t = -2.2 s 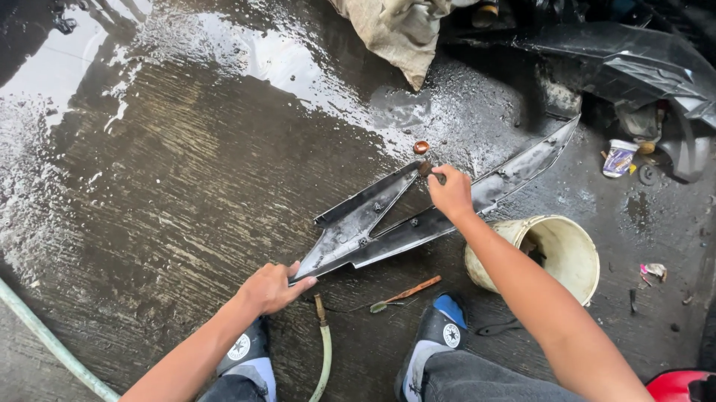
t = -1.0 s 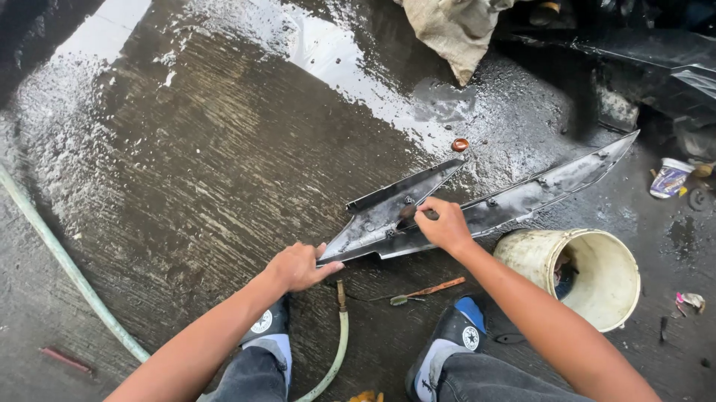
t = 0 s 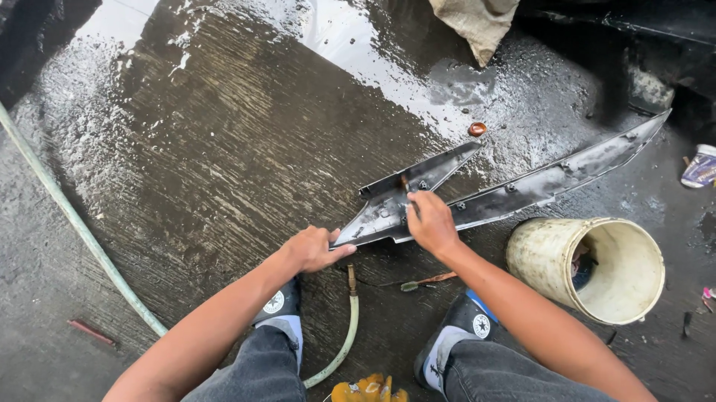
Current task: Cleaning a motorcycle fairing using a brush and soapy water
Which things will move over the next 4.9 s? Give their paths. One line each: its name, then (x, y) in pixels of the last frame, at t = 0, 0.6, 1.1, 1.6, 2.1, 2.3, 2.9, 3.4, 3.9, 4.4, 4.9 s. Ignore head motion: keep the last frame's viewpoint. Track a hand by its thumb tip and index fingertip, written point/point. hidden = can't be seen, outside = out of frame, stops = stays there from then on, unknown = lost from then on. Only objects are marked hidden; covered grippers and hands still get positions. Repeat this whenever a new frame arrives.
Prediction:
black-handled paintbrush: (408, 192) (386, 204) (378, 205) (377, 205) (389, 198) (392, 195) (418, 184) (415, 185) (446, 170) (449, 170) (442, 181)
right hand: (410, 207)/(408, 199) (391, 219)/(388, 210) (385, 225)/(382, 217) (385, 224)/(381, 216) (398, 218)/(392, 208) (401, 209)/(396, 200) (416, 198)/(414, 191) (417, 201)/(415, 191) (446, 180)/(446, 172) (450, 186)/(449, 177) (444, 196)/(436, 188)

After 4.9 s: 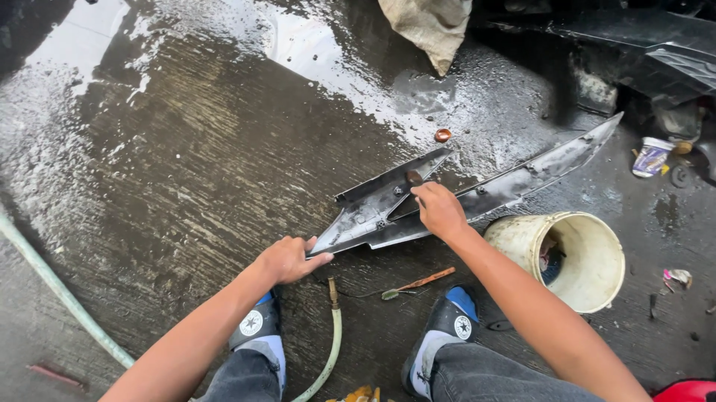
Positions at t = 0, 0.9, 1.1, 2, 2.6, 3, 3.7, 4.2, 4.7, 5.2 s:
black-handled paintbrush: (416, 184) (352, 207) (358, 211) (353, 205) (356, 213) (356, 207) (356, 210) (357, 209) (356, 213) (344, 234)
left hand: (327, 258)/(312, 244) (326, 251)/(312, 236) (327, 249)/(313, 237) (328, 249)/(315, 237) (330, 248)/(317, 236) (330, 247)/(317, 237) (327, 248)/(316, 239) (327, 248)/(314, 237) (325, 249)/(310, 233) (324, 250)/(305, 226)
right hand: (419, 199)/(411, 191) (365, 226)/(353, 217) (368, 225)/(358, 217) (359, 224)/(352, 214) (358, 224)/(352, 215) (360, 218)/(354, 210) (359, 220)/(352, 211) (362, 216)/(357, 209) (364, 226)/(357, 218) (353, 246)/(345, 239)

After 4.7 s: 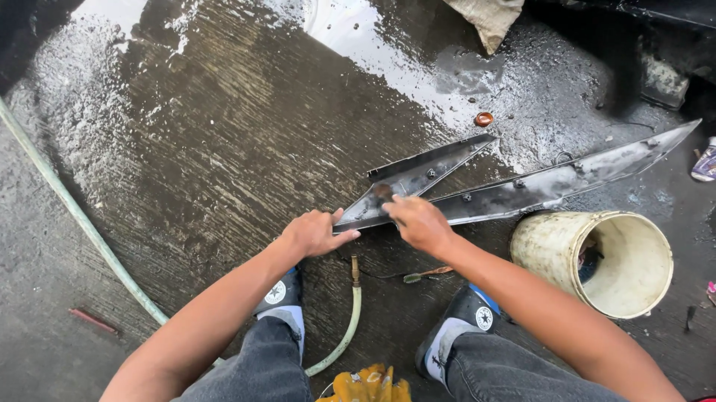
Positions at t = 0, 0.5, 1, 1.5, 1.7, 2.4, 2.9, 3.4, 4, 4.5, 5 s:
forked black motorcycle fairing: (483, 201) (484, 204) (486, 202) (483, 201) (486, 199) (483, 204) (483, 201) (482, 204) (484, 198) (461, 191) (457, 190)
black-handled paintbrush: (387, 200) (374, 220) (400, 200) (395, 197) (376, 209) (405, 205) (386, 222) (397, 213) (444, 183) (626, 238) (571, 237)
left hand: (354, 234)/(339, 217) (353, 234)/(335, 210) (348, 246)/(339, 215) (348, 245)/(339, 215) (347, 247)/(338, 217) (341, 247)/(333, 218) (343, 247)/(334, 217) (345, 248)/(336, 218) (345, 249)/(337, 222) (311, 251)/(309, 211) (309, 239)/(301, 216)
right hand: (395, 214)/(388, 205) (383, 233)/(375, 225) (398, 212)/(396, 204) (393, 212)/(390, 203) (384, 221)/(379, 213) (407, 221)/(401, 212) (392, 234)/(386, 225) (396, 228)/(392, 218) (449, 192)/(445, 186) (678, 234)/(653, 237) (573, 232)/(568, 233)

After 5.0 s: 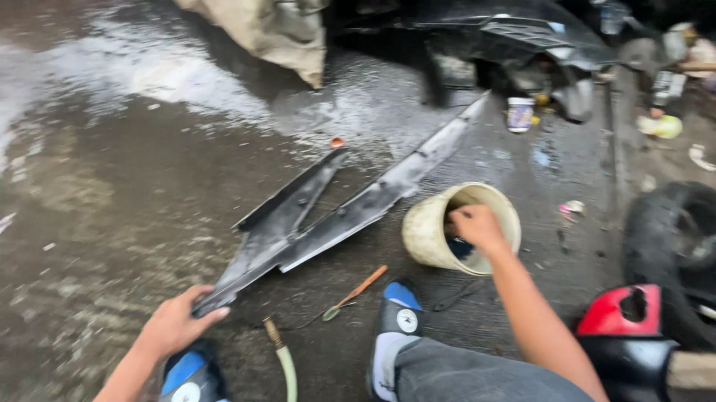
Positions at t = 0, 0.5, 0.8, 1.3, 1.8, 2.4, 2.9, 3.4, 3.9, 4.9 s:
forked black motorcycle fairing: (352, 213) (371, 210) (366, 205) (364, 208) (367, 212) (369, 205) stops
black-handled paintbrush: (456, 221) (529, 187) (300, 228) (298, 257) (284, 253) (297, 230) (304, 225) (299, 232) (324, 220) (334, 212)
left hand: (222, 314)/(208, 293) (249, 298)/(241, 288) (257, 296)/(245, 281) (256, 296)/(243, 285) (257, 295)/(246, 284) stops
right hand: (456, 217)/(454, 219) (551, 166)/(539, 171) (309, 234)/(306, 231) (308, 266)/(303, 261) (294, 260)/(287, 256) (305, 239)/(302, 232) (297, 236)/(302, 237) (295, 242)/(300, 242) (319, 210)/(329, 220) (338, 221)/(339, 218)

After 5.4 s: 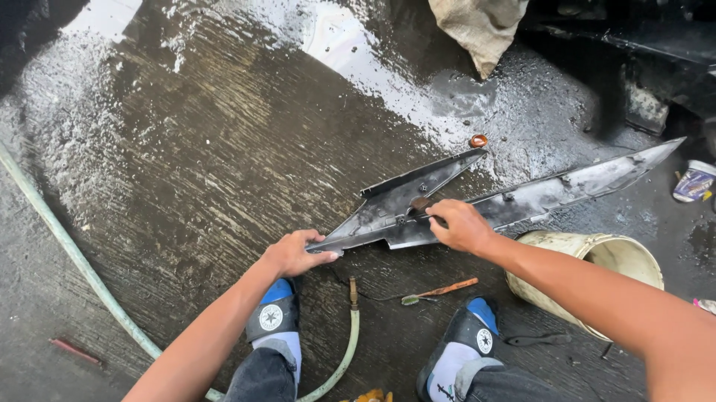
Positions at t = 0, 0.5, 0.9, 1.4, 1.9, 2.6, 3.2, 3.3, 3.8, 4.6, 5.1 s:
black-handled paintbrush: (426, 210) (451, 193) (451, 188) (458, 181) (450, 178) (366, 226) (382, 212) (380, 210) (382, 191) (437, 159) (456, 145)
right hand: (433, 221)/(430, 215) (453, 202)/(449, 196) (456, 199)/(452, 191) (460, 191)/(457, 183) (449, 188)/(450, 179) (376, 240)/(370, 231) (383, 224)/(383, 216) (382, 220)/(382, 212) (388, 194)/(387, 194) (441, 153)/(440, 162) (459, 131)/(458, 134)

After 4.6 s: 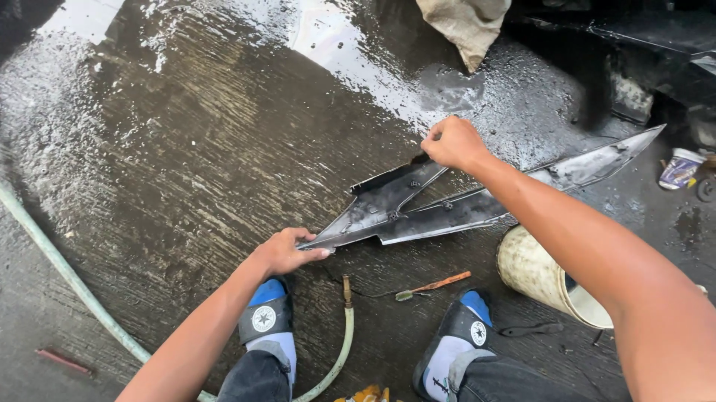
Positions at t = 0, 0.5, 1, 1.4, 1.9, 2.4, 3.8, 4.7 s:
black-handled paintbrush: (426, 152) (446, 136) (471, 128) (473, 152) (457, 167) (449, 167) (381, 196) (343, 232)
right hand: (431, 145)/(430, 154) (448, 123)/(447, 126) (488, 123)/(485, 129) (472, 160)/(474, 156) (454, 180)/(455, 173) (445, 178)/(447, 172) (383, 204)/(386, 201) (352, 245)/(348, 237)

